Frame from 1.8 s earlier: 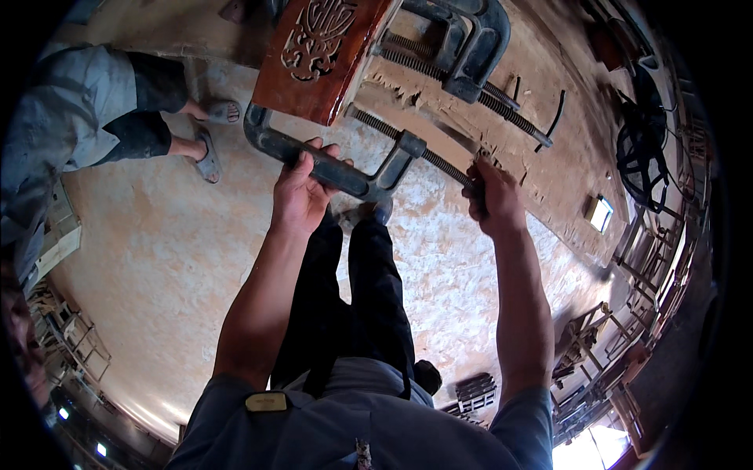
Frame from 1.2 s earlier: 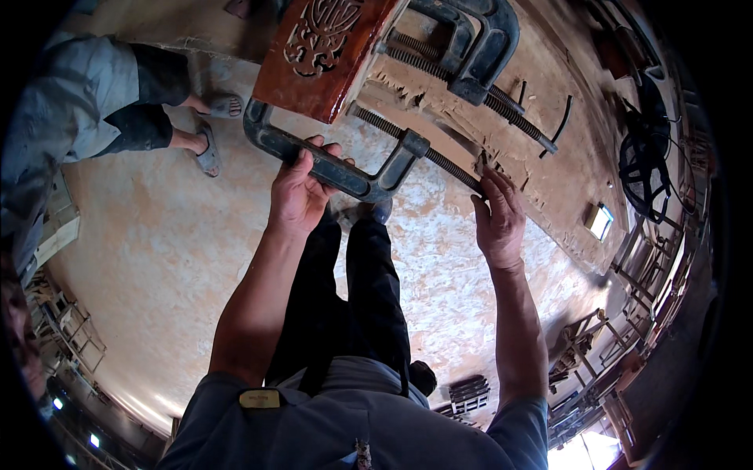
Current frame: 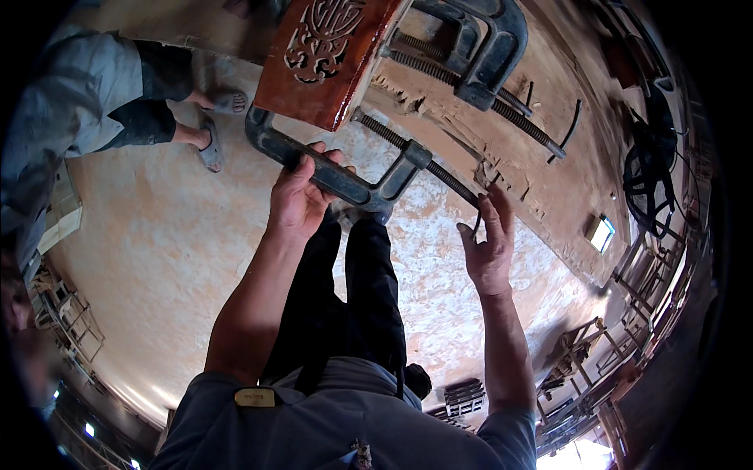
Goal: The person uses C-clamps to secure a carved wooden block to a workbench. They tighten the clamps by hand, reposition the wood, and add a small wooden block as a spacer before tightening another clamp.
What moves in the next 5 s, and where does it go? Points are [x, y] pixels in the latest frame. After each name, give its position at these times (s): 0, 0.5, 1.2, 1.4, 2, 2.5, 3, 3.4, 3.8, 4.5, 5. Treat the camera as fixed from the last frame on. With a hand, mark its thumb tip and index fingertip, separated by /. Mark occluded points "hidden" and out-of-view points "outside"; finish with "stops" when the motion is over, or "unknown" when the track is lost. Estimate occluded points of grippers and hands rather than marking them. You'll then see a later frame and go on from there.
large dark metal C-clamp: [333, 179] [326, 177] [340, 164] [345, 162] [348, 169] [355, 169] [336, 170] [311, 237] [369, 267] [540, 180] [555, 184]
left hand: [303, 159]/[320, 146] [305, 158]/[321, 147] [328, 152]/[344, 145] [335, 153]/[351, 146] [340, 164]/[358, 149] [343, 166]/[365, 147] [333, 173]/[348, 152] [301, 246]/[310, 223] [360, 295]/[386, 276] [279, 263]/[275, 248] [257, 298]/[248, 283]
right hand: [465, 222]/[481, 196] [485, 185]/[467, 202] [488, 210]/[482, 211] [491, 208]/[480, 207] [499, 218]/[496, 203] [510, 229]/[504, 224] [510, 219]/[515, 212] [449, 302]/[449, 272] [424, 324]/[427, 319] [559, 240]/[541, 256] [603, 117]/[613, 113]

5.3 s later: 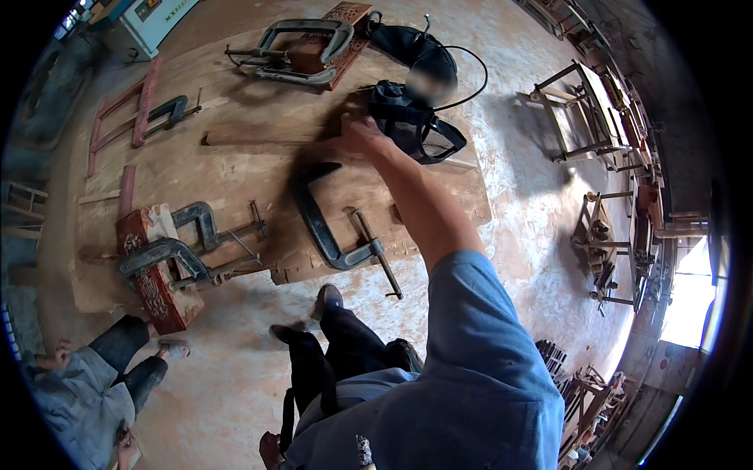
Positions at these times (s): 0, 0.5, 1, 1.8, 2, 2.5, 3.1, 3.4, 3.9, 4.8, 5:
large dark metal C-clamp: [318, 231] [318, 231] [318, 231] [318, 231] [318, 231] [318, 231] [329, 243] [323, 248] [350, 263] [235, 378] [225, 372]
pale wooden spacer block: hidden [357, 119] [319, 105] [144, 391] [134, 361] [144, 340] stops
left hand: [272, 433]/[271, 432] [252, 419]/[246, 415] [260, 392]/[254, 382] [207, 358]/[198, 353] [183, 330]/[176, 326] [187, 306]/[176, 299] [184, 309]/[177, 303] [185, 309]/[179, 302] [185, 308]/[181, 304] [273, 369]/[264, 354] [252, 358]/[245, 348]
right hand: [329, 143]/[344, 117] [339, 127]/[344, 119] [315, 33]/[300, 47] [216, 314]/[204, 292] [374, 234]/[377, 233] [409, 246]/[420, 230] [404, 227]/[406, 227] [403, 224]/[399, 231] [449, 240]/[451, 267] [265, 335]/[283, 328] [265, 320]/[269, 322]

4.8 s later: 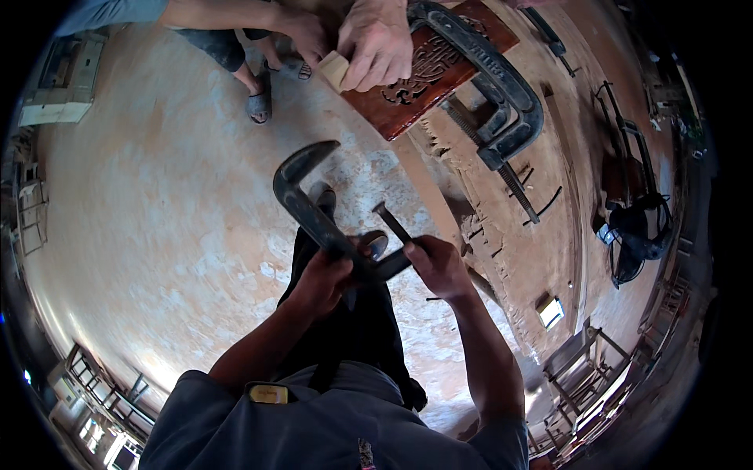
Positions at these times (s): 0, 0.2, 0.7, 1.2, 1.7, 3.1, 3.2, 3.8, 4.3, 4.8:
large dark metal C-clamp: [327, 233] [318, 211] [319, 188] [327, 190] [325, 199] [330, 192] [329, 190] [327, 189] [329, 181] [330, 179]
left hand: [350, 265]/[356, 241] [344, 230]/[348, 212] [351, 214]/[355, 196] [358, 214]/[361, 196] [358, 225]/[361, 206] [359, 216]/[362, 195] [358, 217]/[361, 195] [359, 213]/[361, 192] [362, 206]/[365, 186] [359, 201]/[363, 183]
right hand: [409, 244]/[412, 252] [426, 234]/[415, 235] [431, 250]/[444, 246] [442, 238]/[456, 238] [438, 256]/[455, 248] [448, 234]/[465, 234] [446, 238]/[461, 238] [451, 230]/[468, 227] [453, 222]/[470, 223] [454, 227]/[463, 228]

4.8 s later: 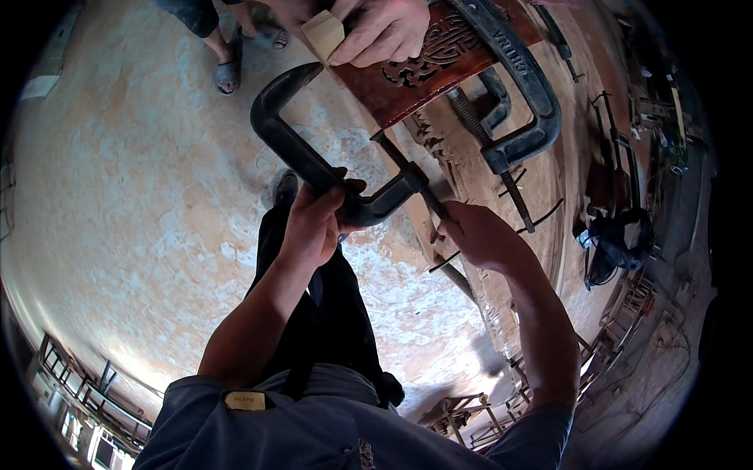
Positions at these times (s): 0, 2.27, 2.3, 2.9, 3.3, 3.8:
large dark metal C-clamp: [308, 167] [312, 161] [313, 160] [321, 157] stops
left hand: [338, 191]/[343, 170] [341, 186]/[344, 164] [343, 185]/[345, 164] [346, 178]/[350, 157] stops
right hand: [441, 226]/[450, 227] [445, 224]/[455, 229] [445, 224]/[453, 230] [465, 238]/[459, 224] [466, 240]/[447, 237] [484, 236]/[469, 233]

